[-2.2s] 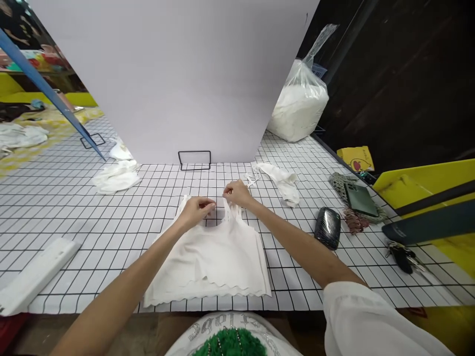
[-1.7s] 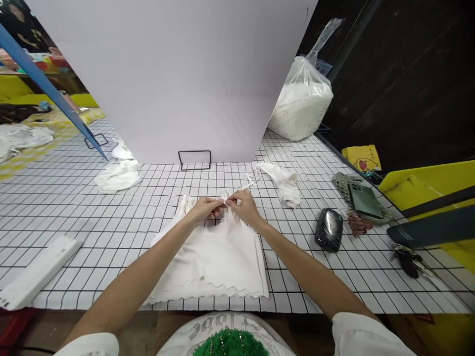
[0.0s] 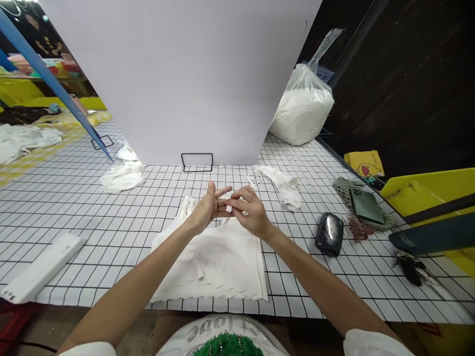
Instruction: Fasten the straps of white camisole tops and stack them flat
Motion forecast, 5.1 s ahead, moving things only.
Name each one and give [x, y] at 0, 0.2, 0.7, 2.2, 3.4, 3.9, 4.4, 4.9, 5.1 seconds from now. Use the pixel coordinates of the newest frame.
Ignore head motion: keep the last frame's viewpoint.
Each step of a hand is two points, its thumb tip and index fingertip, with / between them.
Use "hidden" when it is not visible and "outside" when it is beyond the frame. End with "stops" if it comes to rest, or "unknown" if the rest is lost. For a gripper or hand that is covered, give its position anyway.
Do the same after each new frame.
white camisole top: [213, 259] [214, 260] [210, 259] [207, 269] [208, 271] [207, 271] [208, 272] [208, 264] [209, 264]
left hand: [216, 179]/[232, 187] [228, 200]/[227, 203] [231, 216]/[229, 219] [223, 243]/[221, 249] [223, 243]/[221, 251] [223, 243]/[221, 251] [226, 247]/[222, 252] [223, 248]/[222, 247] [222, 250]/[222, 246]
right hand: [233, 204]/[220, 203] [236, 202]/[224, 202] [231, 213]/[227, 214] [224, 237]/[225, 242] [224, 238]/[225, 244] [225, 239]/[225, 244] [226, 241]/[231, 244] [226, 194]/[235, 203] [230, 193]/[233, 202]

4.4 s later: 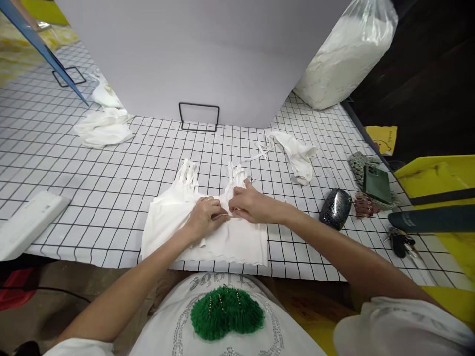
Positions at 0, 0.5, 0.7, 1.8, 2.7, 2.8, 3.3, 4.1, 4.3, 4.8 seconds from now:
white camisole top: [209, 236] [208, 229] [208, 229] [208, 225] stops
white camisole top: [296, 153] [296, 153] [296, 153] [301, 141] [238, 119] [233, 123] [226, 155] [218, 151] [217, 151] [213, 153]
left hand: [229, 216]/[224, 220] [225, 217]/[224, 216] [225, 218]/[224, 214] [174, 213]/[177, 189] [212, 73]/[201, 100] [201, 87]/[192, 111] [208, 120]/[205, 145] [234, 101]/[251, 99] [216, 103]/[234, 100] [208, 100]/[221, 113]
right hand: [230, 211]/[236, 214] [234, 160]/[242, 171] [238, 159]/[240, 170] [322, 124]/[320, 127] [312, 109]/[302, 110] [312, 99]/[301, 110] [269, 88]/[264, 105] [231, 118]/[222, 126] [240, 99]/[231, 113] [223, 96]/[228, 115]

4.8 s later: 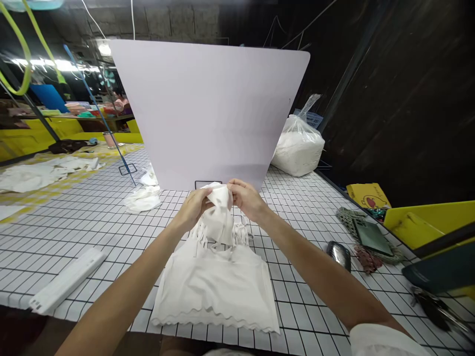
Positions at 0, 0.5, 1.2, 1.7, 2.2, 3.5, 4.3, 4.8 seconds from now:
white camisole top: [219, 213] [235, 199] [233, 199] [217, 202] [210, 205] [222, 214] [218, 274] [217, 272]
left hand: [215, 188]/[222, 191] [217, 191]/[224, 195] [208, 189]/[202, 198] [211, 179]/[208, 182] [231, 177]/[226, 176] [182, 214]/[185, 209] [173, 290]/[176, 288] [171, 290]/[173, 287]
right hand: [222, 187]/[225, 192] [229, 170]/[228, 178] [247, 169]/[244, 173] [253, 195]/[251, 192] [226, 187]/[220, 185] [262, 217]/[264, 217] [270, 304]/[262, 307] [265, 305]/[260, 294]

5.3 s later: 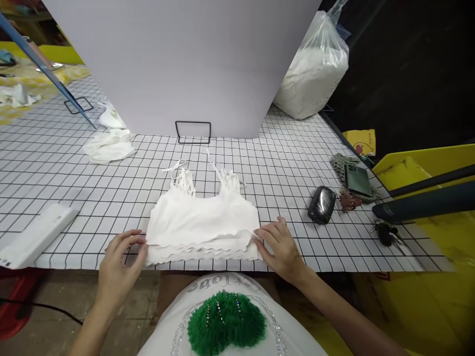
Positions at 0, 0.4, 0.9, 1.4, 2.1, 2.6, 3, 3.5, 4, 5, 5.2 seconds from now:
white camisole top: [203, 220] [203, 221] [204, 227] [205, 228] [206, 228] [208, 230] [202, 229] [204, 229] [200, 227] stops
left hand: [146, 244]/[146, 242] [149, 240]/[150, 240] [151, 247]/[153, 242] [196, 249]/[197, 222] [196, 249]/[197, 222] [177, 213]/[179, 202] [182, 166]/[176, 167] [173, 161]/[171, 164] [159, 154]/[168, 158] [158, 191]/[157, 202] [161, 190]/[161, 203]
right hand: [257, 237]/[254, 237] [255, 241]/[246, 234] [262, 243]/[249, 237] [261, 236]/[255, 232] [257, 253]/[253, 235] [256, 235]/[259, 209] [227, 218]/[221, 206] [175, 161]/[177, 173] [157, 163]/[166, 172] [155, 192]/[156, 194] [158, 193]/[159, 194]

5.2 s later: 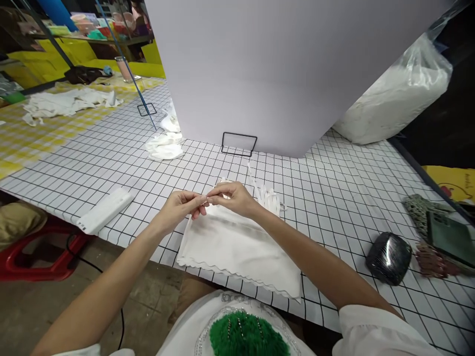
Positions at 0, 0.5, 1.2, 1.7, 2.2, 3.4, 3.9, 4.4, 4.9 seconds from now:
left hand: [211, 198]/[206, 209] [214, 207]/[210, 208] [210, 221]/[207, 221] [231, 225]/[228, 225] stops
right hand: [206, 199]/[206, 200] [217, 198]/[217, 201] [223, 207]/[223, 211] [235, 212]/[237, 215] [236, 221]/[234, 225] [233, 224]/[232, 224] [238, 220]/[242, 232] [232, 220]/[233, 226] [234, 219]/[233, 227]

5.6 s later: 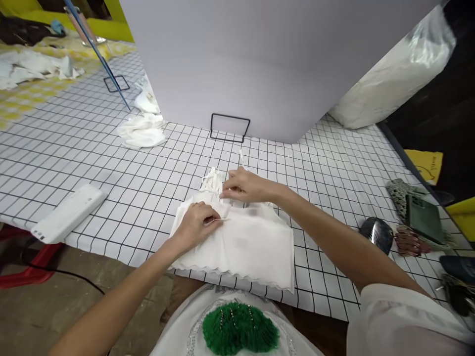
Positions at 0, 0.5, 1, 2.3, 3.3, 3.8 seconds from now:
left hand: [222, 219]/[218, 223] [208, 226]/[198, 224] [199, 223]/[189, 223] [192, 222]/[181, 220] [213, 232]/[220, 214] [240, 180]/[239, 179]
right hand: [219, 196]/[233, 200] [204, 167]/[212, 175] [282, 234]/[287, 242] [289, 244]/[289, 238] [272, 191]/[268, 195] [247, 147]/[248, 148]

